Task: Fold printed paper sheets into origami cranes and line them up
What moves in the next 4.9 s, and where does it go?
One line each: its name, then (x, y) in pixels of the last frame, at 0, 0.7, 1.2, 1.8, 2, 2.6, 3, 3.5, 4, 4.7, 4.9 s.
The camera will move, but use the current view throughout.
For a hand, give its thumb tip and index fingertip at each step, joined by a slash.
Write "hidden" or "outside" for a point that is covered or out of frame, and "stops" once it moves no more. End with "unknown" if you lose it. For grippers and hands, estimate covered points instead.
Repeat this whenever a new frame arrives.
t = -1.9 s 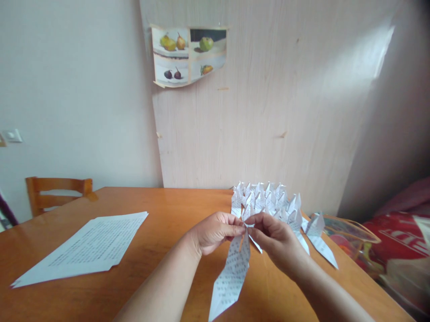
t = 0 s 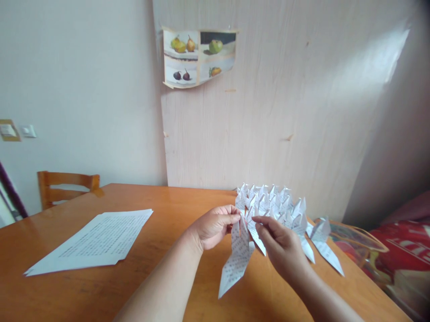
printed paper origami crane: (241, 246) (241, 250) (241, 248) (242, 246) (239, 248) (238, 243) (253, 214) (242, 213) (236, 223) stops
left hand: (243, 218)/(241, 220) (251, 222)/(249, 226) (250, 220)/(247, 222) (244, 218)/(243, 221) (238, 215)/(238, 219) (235, 215)/(241, 210) (227, 195)/(229, 202) (244, 213)/(242, 213) (237, 215)/(238, 215) (233, 218)/(236, 216) (235, 221)/(239, 218)
right hand: (257, 226)/(252, 222) (256, 231)/(247, 221) (254, 235)/(244, 220) (259, 224)/(253, 217) (250, 231)/(244, 229) (258, 230)/(250, 224) (269, 216)/(266, 208) (262, 222)/(259, 212) (249, 234)/(247, 231) (245, 250)/(241, 256) (246, 250)/(242, 256)

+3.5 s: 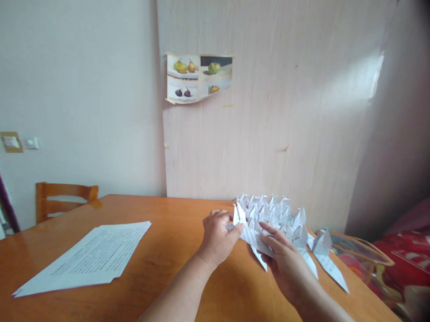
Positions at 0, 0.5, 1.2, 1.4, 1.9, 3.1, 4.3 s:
printed paper origami crane: (242, 225) (236, 235) (235, 235) (237, 236) (239, 236) (241, 236) (243, 236)
left hand: (244, 225)/(242, 225) (237, 227)/(238, 227) (233, 231)/(237, 228) (235, 233)/(239, 230) (231, 236)/(231, 231) (235, 247)/(237, 241) (236, 248)/(239, 241)
right hand: (262, 234)/(259, 224) (250, 247)/(247, 244) (246, 265)/(242, 272) (247, 265)/(243, 272) (246, 264)/(242, 271) (245, 273)/(242, 280) (244, 274)/(241, 281)

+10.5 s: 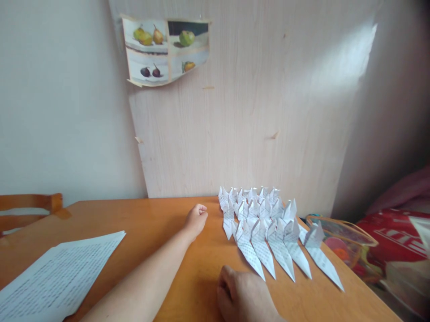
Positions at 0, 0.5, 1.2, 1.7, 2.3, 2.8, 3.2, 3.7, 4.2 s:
left hand: (206, 214)/(206, 211) (229, 236)/(227, 230) (236, 240)/(236, 242) (238, 241)/(238, 237) (214, 237)/(215, 233) (166, 264)/(167, 262) (163, 273)/(161, 278) (162, 279)/(163, 286) (161, 279)/(163, 285)

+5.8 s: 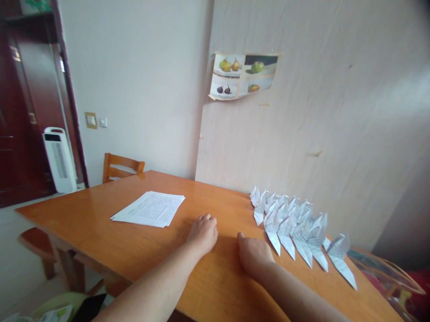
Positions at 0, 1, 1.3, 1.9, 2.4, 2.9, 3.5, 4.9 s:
printed paper sheet: (151, 208) (151, 208) (151, 208) (154, 209) (157, 210) (161, 209) (171, 205) (212, 242)
left hand: (213, 228)/(215, 231) (208, 222)/(209, 225) (196, 213)/(198, 215) (158, 217)/(154, 218) (157, 220)/(151, 217) (157, 220)/(151, 216) (159, 210)/(163, 216) (201, 270)/(204, 249)
right hand: (243, 244)/(239, 243) (238, 247)/(235, 247) (237, 245)/(235, 248) (236, 244)/(235, 249) (237, 245)/(235, 248) (237, 246)/(235, 248) (236, 245)/(235, 247) (223, 269)/(222, 242)

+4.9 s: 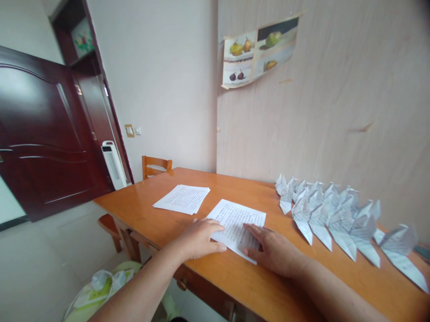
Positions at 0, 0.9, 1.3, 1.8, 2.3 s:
printed paper sheet: (234, 226) (244, 220) (251, 227) (262, 235) (260, 230)
left hand: (225, 249)/(227, 232) (228, 220)/(231, 210) (245, 246)/(254, 229) (256, 250)/(263, 234) (258, 250)/(264, 234)
right hand: (246, 250)/(245, 226) (259, 220)/(260, 227) (264, 216)/(262, 215) (276, 214)/(278, 206) (274, 218)/(271, 214)

